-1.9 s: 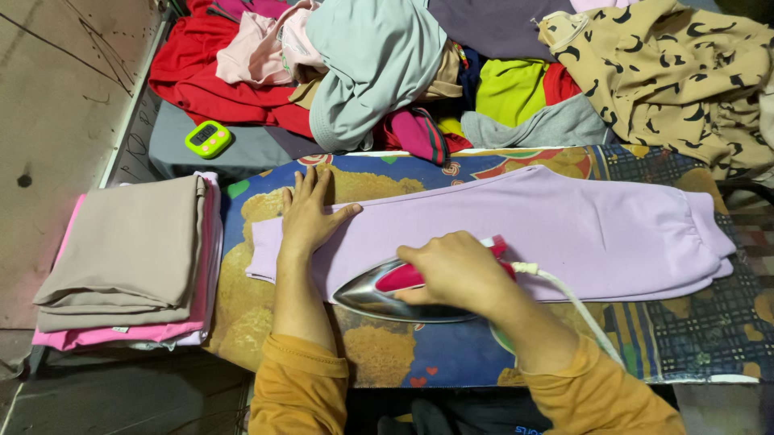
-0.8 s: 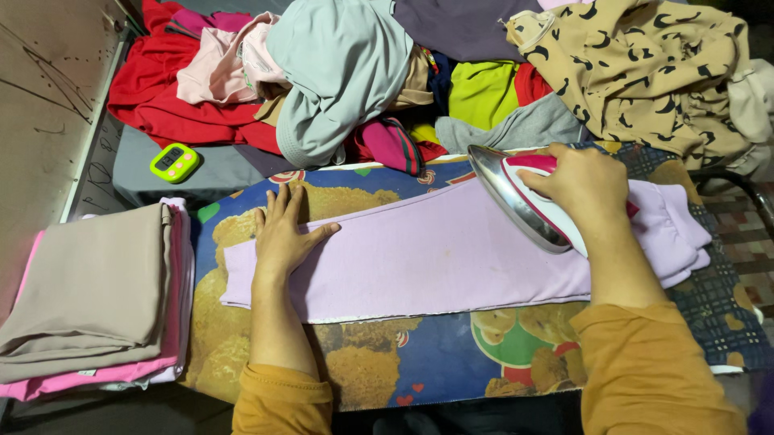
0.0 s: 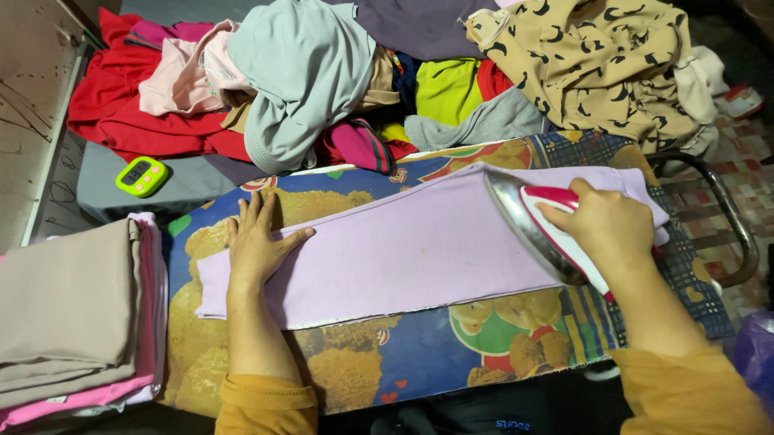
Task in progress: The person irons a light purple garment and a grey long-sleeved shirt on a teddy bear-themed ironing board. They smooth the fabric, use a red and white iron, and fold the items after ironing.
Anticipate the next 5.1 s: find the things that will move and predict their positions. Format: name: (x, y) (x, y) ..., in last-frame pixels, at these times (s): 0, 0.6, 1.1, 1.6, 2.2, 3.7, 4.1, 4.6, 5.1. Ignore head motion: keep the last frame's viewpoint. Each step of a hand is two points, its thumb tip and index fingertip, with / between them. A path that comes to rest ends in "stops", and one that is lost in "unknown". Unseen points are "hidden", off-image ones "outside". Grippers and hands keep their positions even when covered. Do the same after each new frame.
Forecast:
red and white iron: (550, 230) (572, 203) (644, 280) (743, 203) (715, 211) (728, 212) stops
light purple pants: (423, 251) (423, 251) (423, 251) (423, 251) (423, 251) (431, 256) (470, 249) (491, 247) (493, 225)
left hand: (314, 234)/(270, 192) (314, 233)/(271, 191) (312, 229)/(270, 191) (306, 235)/(267, 193) (310, 234)/(270, 190) (225, 268)/(204, 242) (409, 224)/(405, 198) (415, 298)/(415, 241) (364, 298)/(386, 262)
right hand: (538, 209)/(576, 198) (558, 172)/(598, 168) (630, 250)/(666, 249) (733, 179)/outside (688, 181)/(738, 158) (486, 215)/(476, 204) (485, 216)/(476, 204) (485, 217)/(476, 201) (466, 253)/(451, 245)

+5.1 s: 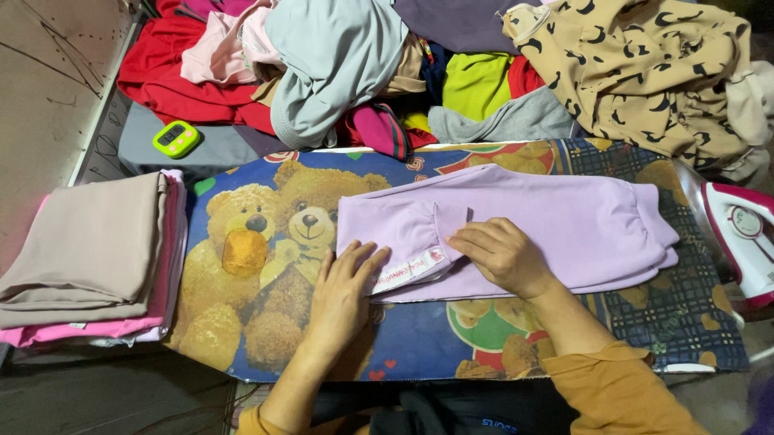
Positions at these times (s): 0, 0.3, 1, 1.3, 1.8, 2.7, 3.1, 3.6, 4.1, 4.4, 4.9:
light purple pants: (496, 224) (496, 219) (498, 226) (499, 224) (496, 239) (499, 246) (502, 244) (484, 244) (403, 245) (406, 257) (411, 254)
left hand: (360, 279)/(385, 247) (349, 302)/(374, 256) (388, 267)/(400, 230) (475, 264)/(461, 212) (461, 254)/(465, 215) (484, 238)/(488, 203) (484, 237)/(487, 203) (482, 236)/(482, 206) (351, 173)/(375, 177) (360, 222)/(358, 204) (360, 229)/(358, 206)
right hand: (466, 249)/(451, 239) (471, 252)/(455, 238) (471, 259)/(456, 244) (483, 235)/(472, 229) (484, 184)/(473, 164) (657, 212)/(687, 204) (625, 229)/(672, 232) (552, 197)/(554, 181) (388, 237)/(400, 220) (365, 236)/(375, 225) (434, 195)/(437, 192)

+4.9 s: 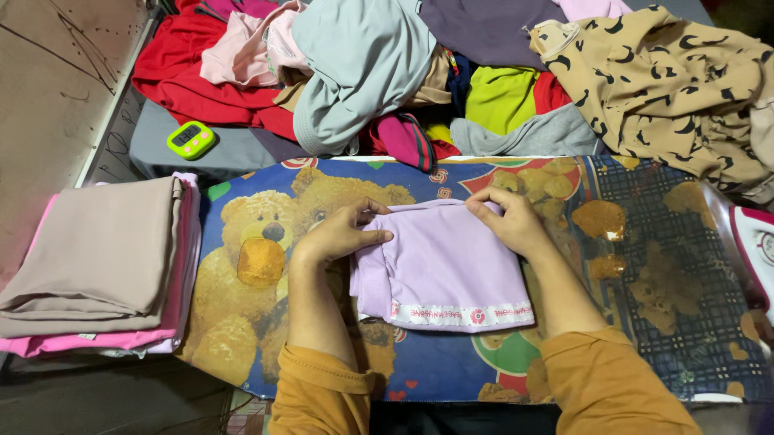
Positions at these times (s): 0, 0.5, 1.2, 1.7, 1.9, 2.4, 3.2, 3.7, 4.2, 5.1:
light purple pants: (441, 263) (447, 257) (440, 255) (443, 255) (442, 258) (446, 261) (451, 268) (433, 268) (38, 169) (105, 271)
left hand: (390, 237)/(386, 212) (390, 225)/(368, 217) (377, 233)/(362, 211) (387, 268)/(376, 236) (372, 271)/(369, 250) (433, 250)/(415, 209) (393, 277)/(344, 228) (373, 260)/(382, 250) outside/(12, 237) (102, 338)/(5, 344)
right hand: (467, 205)/(469, 201) (470, 203)/(481, 197) (420, 256)/(430, 205) (421, 257)/(431, 206) (422, 255)/(432, 204) (442, 243)/(442, 205) (514, 205)/(524, 184) (504, 209)/(519, 185) (500, 213)/(519, 186) (498, 214)/(518, 186)

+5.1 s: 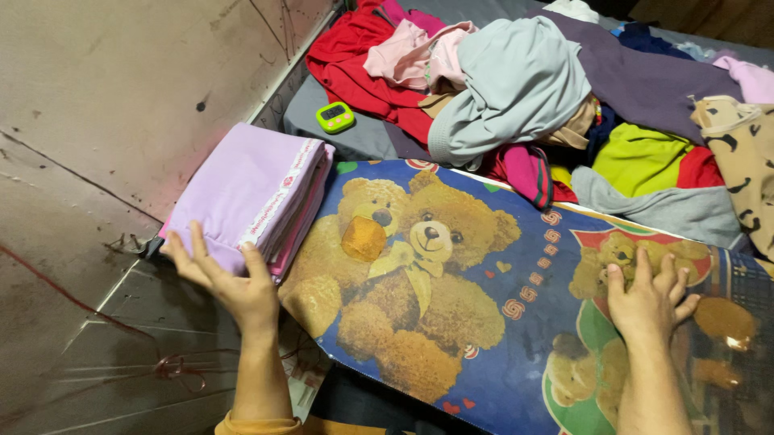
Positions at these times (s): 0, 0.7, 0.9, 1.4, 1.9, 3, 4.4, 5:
grey leggings: (663, 210) (663, 210) (663, 210) (663, 210) (687, 207) (597, 229) (588, 311) (571, 264)
pink garment with striped trim: (526, 173) (526, 173) (532, 169) (555, 173) (588, 169) stops
left hand: (245, 244)/(191, 221) (546, 220)/(542, 186) (540, 199)/(543, 181) (537, 202)/(541, 195) (564, 248)/(556, 197) (532, 195)/(541, 186) (359, 202)/(357, 180) (467, 257)/(514, 240)
right hand: (609, 270)/(643, 249) (623, 275)/(659, 254) (623, 275)/(660, 253) (628, 272)/(665, 251) (623, 208)/(629, 207) (584, 259)/(579, 236) outside (704, 348)/(754, 352)

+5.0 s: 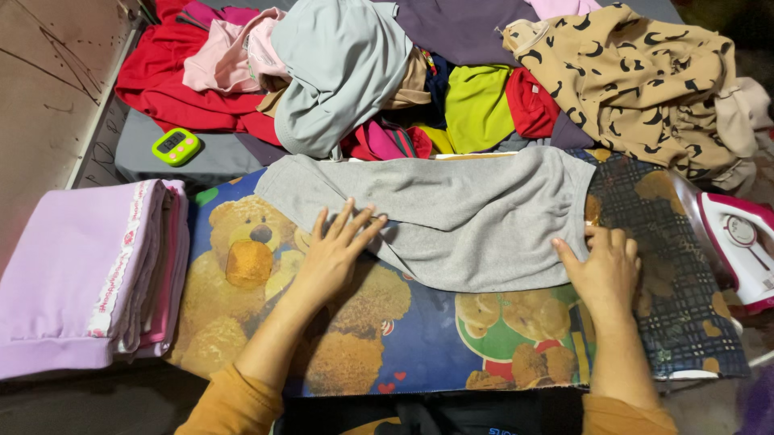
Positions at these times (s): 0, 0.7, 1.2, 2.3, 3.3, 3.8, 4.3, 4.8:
grey leggings: (453, 215) (491, 219) (497, 234) (504, 234) (502, 236) (499, 238) (497, 241) (491, 241)
left hand: (349, 248)/(381, 217) (290, 283)/(298, 273) (287, 328)/(281, 291) (406, 209)/(395, 194) (439, 253)/(428, 238) (383, 266)/(371, 249) (316, 270)/(291, 264) (306, 267)/(282, 261)
right hand: (558, 245)/(589, 233) (629, 230)/(650, 226) (650, 244)/(663, 242) (503, 198)/(505, 189) (492, 209)/(493, 204) (490, 213)/(491, 204) (488, 213)/(489, 204) (481, 227)/(481, 201)

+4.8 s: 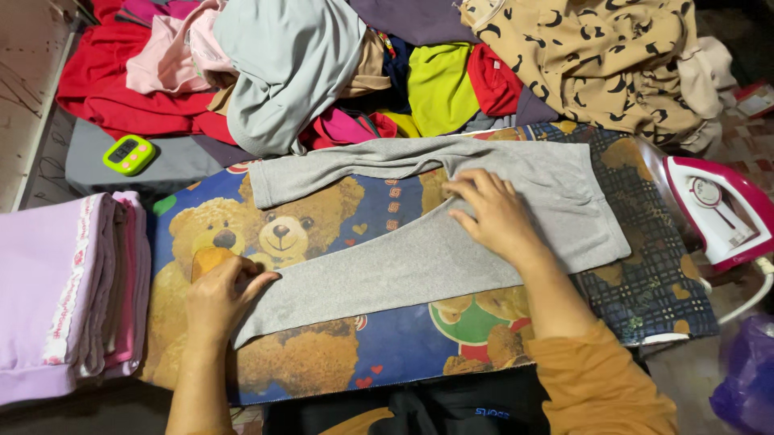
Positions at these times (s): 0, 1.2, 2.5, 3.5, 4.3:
red and white iron: (711, 208) (711, 208) (714, 213) (609, 192) (564, 231)
left hand: (277, 275)/(251, 271) (520, 260)/(512, 205) (515, 270)/(506, 208) (516, 269)/(502, 204) (518, 277)/(494, 189)
right hand: (453, 217)/(449, 190) (604, 195)/(622, 197) (722, 189)/(755, 185) (619, 154)/(647, 147) (563, 211)/(582, 186)

